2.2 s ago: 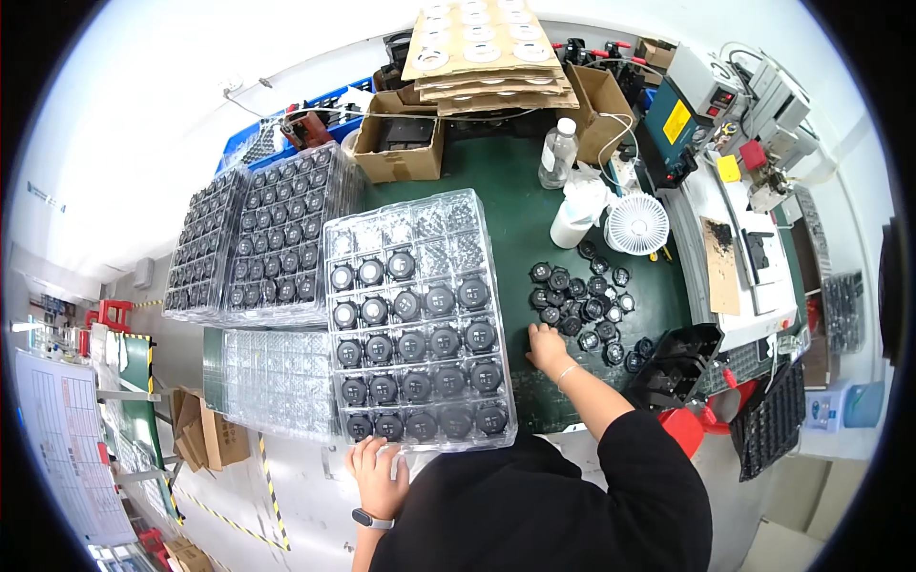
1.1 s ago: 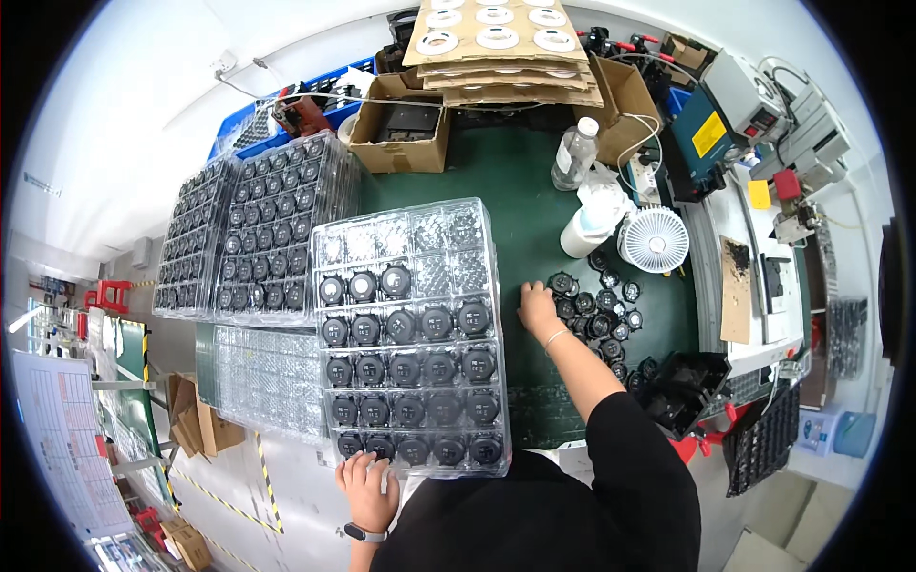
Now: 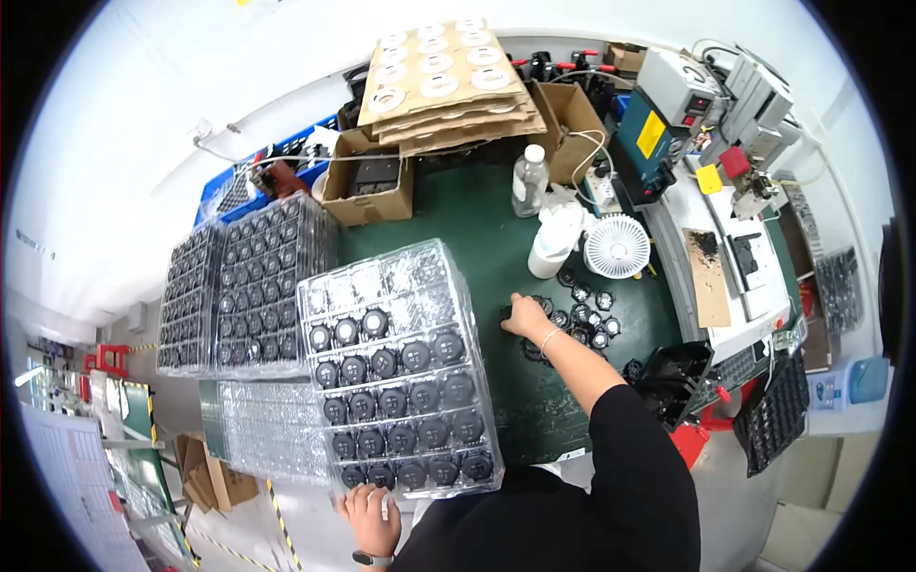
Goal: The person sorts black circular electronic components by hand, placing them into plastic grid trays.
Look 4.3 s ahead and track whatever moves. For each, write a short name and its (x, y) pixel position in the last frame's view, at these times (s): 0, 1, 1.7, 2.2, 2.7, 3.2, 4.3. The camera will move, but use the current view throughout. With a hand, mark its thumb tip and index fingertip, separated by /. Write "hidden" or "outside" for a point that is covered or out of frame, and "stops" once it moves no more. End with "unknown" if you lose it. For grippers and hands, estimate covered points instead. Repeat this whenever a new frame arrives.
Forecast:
stack of black round components: (510, 313) (506, 318) (311, 363) (316, 331) (274, 336) (261, 426) (347, 323)
left hand: (390, 502)/(384, 491) (397, 509)/(390, 498) (370, 491)/(363, 481) (361, 489)/(353, 479) (362, 499)/(354, 489) outside/(302, 569) unknown
right hand: (507, 325)/(519, 302) (508, 322)/(508, 300) (414, 300)/(434, 276) (426, 260)/(445, 242) (364, 260)/(388, 235) (504, 244)/(519, 249) (391, 286)/(369, 286)

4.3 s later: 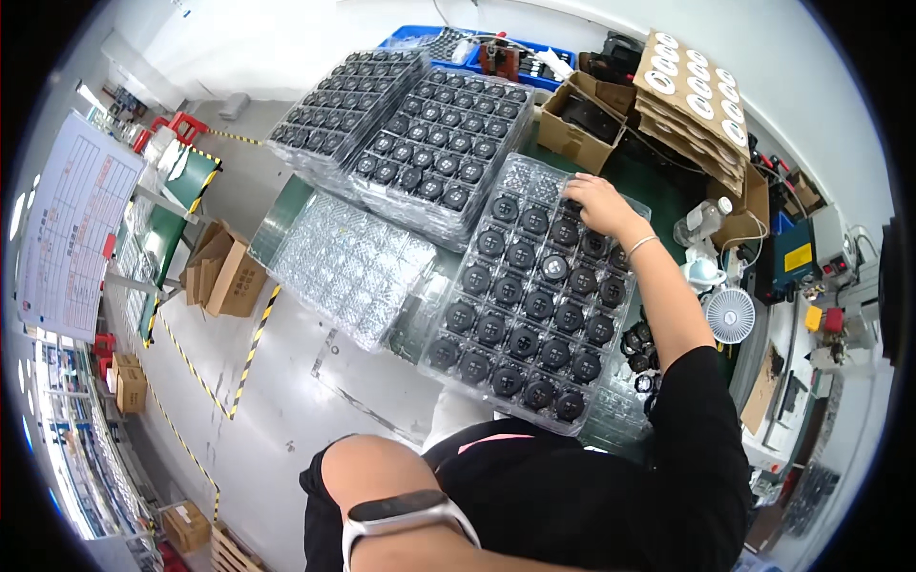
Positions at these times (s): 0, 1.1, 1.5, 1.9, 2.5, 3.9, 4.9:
stack of black round components: hidden hidden hidden (652, 342) (644, 320) (628, 350) (631, 341)
left hand: outside (570, 437)/(570, 405) (492, 385)/(483, 348) (505, 388)/(493, 343) (615, 536)/(634, 535) (538, 441)/(581, 452) (505, 408)/(527, 384)
right hand: (582, 210)/(562, 196) (659, 321)/(682, 315) (635, 336)/(656, 323) (641, 345)/(659, 335) (639, 329)/(652, 314) (635, 355)/(626, 340) (635, 355)/(632, 336)

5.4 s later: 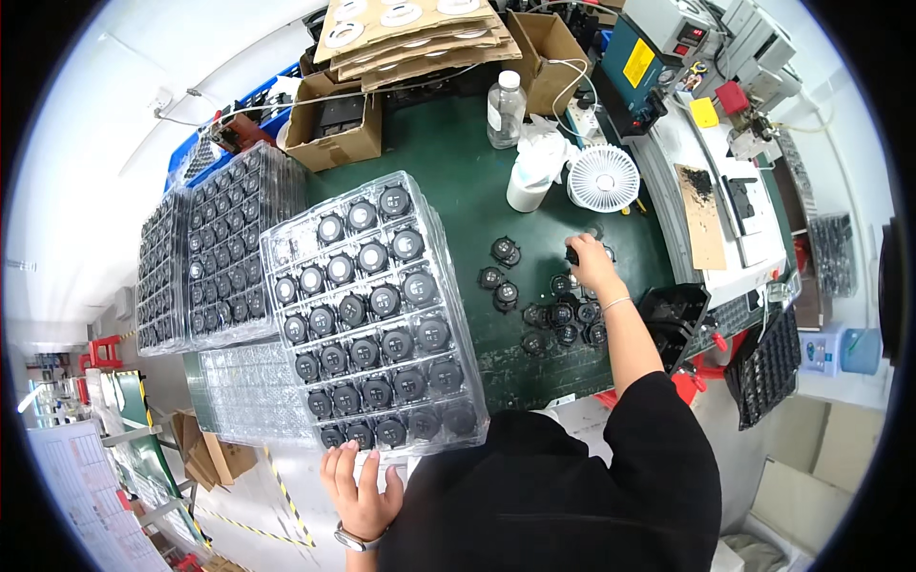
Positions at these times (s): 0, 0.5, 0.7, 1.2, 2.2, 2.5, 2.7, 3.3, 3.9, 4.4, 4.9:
clear plastic grid tray: (256, 393) (256, 393) (256, 393) (256, 393) (256, 391) (250, 397) (231, 404) (292, 300) (364, 323) (353, 331) (363, 323)
stack of black round components: (574, 255) (581, 259) (543, 278) (391, 397) (284, 239) (276, 242) (273, 266) (581, 387) (481, 430) (460, 430) (419, 433)
left hand: (385, 469)/(374, 452) (393, 464)/(390, 447) (423, 437)/(416, 413) (408, 405)/(392, 369) (330, 422)/(316, 418) (314, 427)/(312, 427) (272, 444)/(271, 446) (346, 464)/(351, 460) (360, 452)/(366, 444) (392, 463)/(370, 414) (340, 432)/(294, 408)
right hand: (573, 268)/(567, 245) (573, 274)/(573, 250) (529, 306)/(530, 262) (402, 432)/(367, 386) (293, 252)/(271, 231) (284, 256)/(262, 233) (284, 282)/(256, 253) (551, 388)/(571, 346) (467, 442)/(467, 409) (460, 439)/(443, 417) (428, 444)/(405, 423)

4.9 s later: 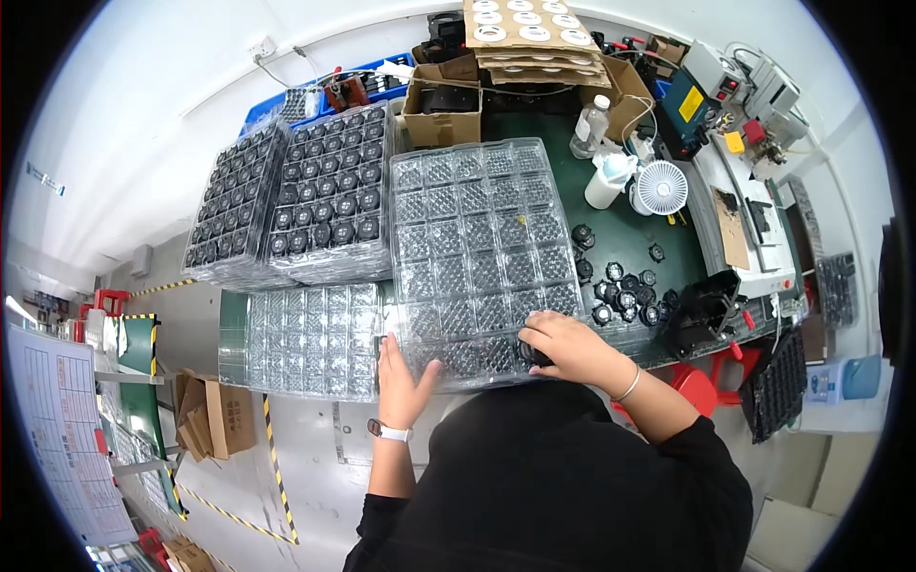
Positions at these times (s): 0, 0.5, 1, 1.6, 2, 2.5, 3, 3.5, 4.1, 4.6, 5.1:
stack of black round components: (535, 350) (534, 359) (514, 349) (534, 346) hidden hidden hidden hidden hidden hidden hidden
stack of black round components: hidden hidden hidden hidden (643, 315) (627, 311) (626, 316) (629, 314) (641, 296) (600, 266) (604, 261)
right hand: (538, 366)/(526, 337) (544, 374)/(522, 347) (504, 360)/(504, 339) (518, 362)/(527, 308) (632, 319)/(649, 312) (619, 313)/(629, 308) (626, 314)/(637, 308) (626, 314)/(636, 307) (635, 295)/(649, 289) (600, 270)/(599, 261) (606, 264)/(601, 253)

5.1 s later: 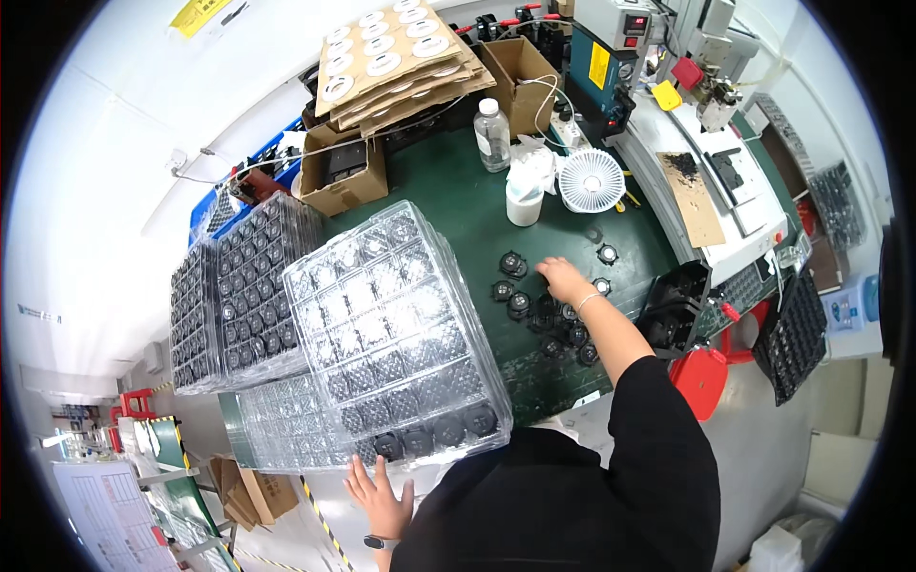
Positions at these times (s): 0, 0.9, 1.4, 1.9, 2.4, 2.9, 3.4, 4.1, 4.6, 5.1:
stack of black round components: (550, 279) (557, 283) (540, 304) (574, 334) (592, 334) (610, 333) (585, 350) (455, 445) (380, 455) (360, 459)
left hand: (409, 485)/(378, 460) (420, 485)/(393, 461) (421, 485)/(394, 459) (419, 482)/(393, 457) (418, 472)/(397, 445) (416, 471)/(396, 445) (419, 470)/(399, 445) (433, 461)/(455, 422) (400, 459)/(369, 440) (360, 469)/(345, 459)
right hand: (552, 282)/(544, 270) (566, 289)/(555, 272) (550, 306)/(535, 292) (580, 342)/(567, 324) (587, 345)/(592, 325) (599, 344)/(609, 323) (581, 345)/(591, 335) (455, 463)/(442, 429) (391, 470)/(355, 447) (375, 469)/(342, 445)

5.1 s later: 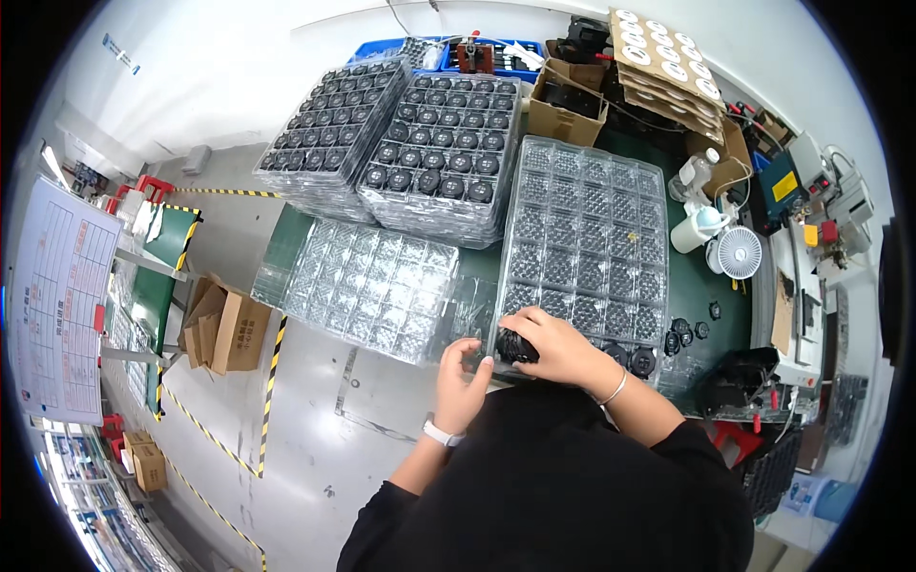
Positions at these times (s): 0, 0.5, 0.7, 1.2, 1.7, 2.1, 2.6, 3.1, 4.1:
stack of black round components: (517, 346) (545, 306) (563, 308) (590, 312) (643, 323) (650, 323) stops
stack of black round components: hidden hidden hidden hidden hidden (674, 343) (640, 359) (642, 362) (642, 334)
left hand: (487, 360)/(476, 341) (482, 344)/(477, 331) (485, 342)/(481, 329) (553, 325)/(558, 295) (553, 323)/(570, 289) (552, 287)/(566, 253) (552, 305)/(546, 256) (549, 346)/(539, 297) (547, 354)/(536, 308)
right hand: (519, 365)/(506, 322) (535, 328)/(538, 285) (553, 324)/(560, 284) (577, 328)/(591, 290) (615, 337)/(636, 294) (684, 331)/(711, 305) (635, 368)/(651, 351) (640, 369)/(650, 349) (640, 341)/(653, 324)

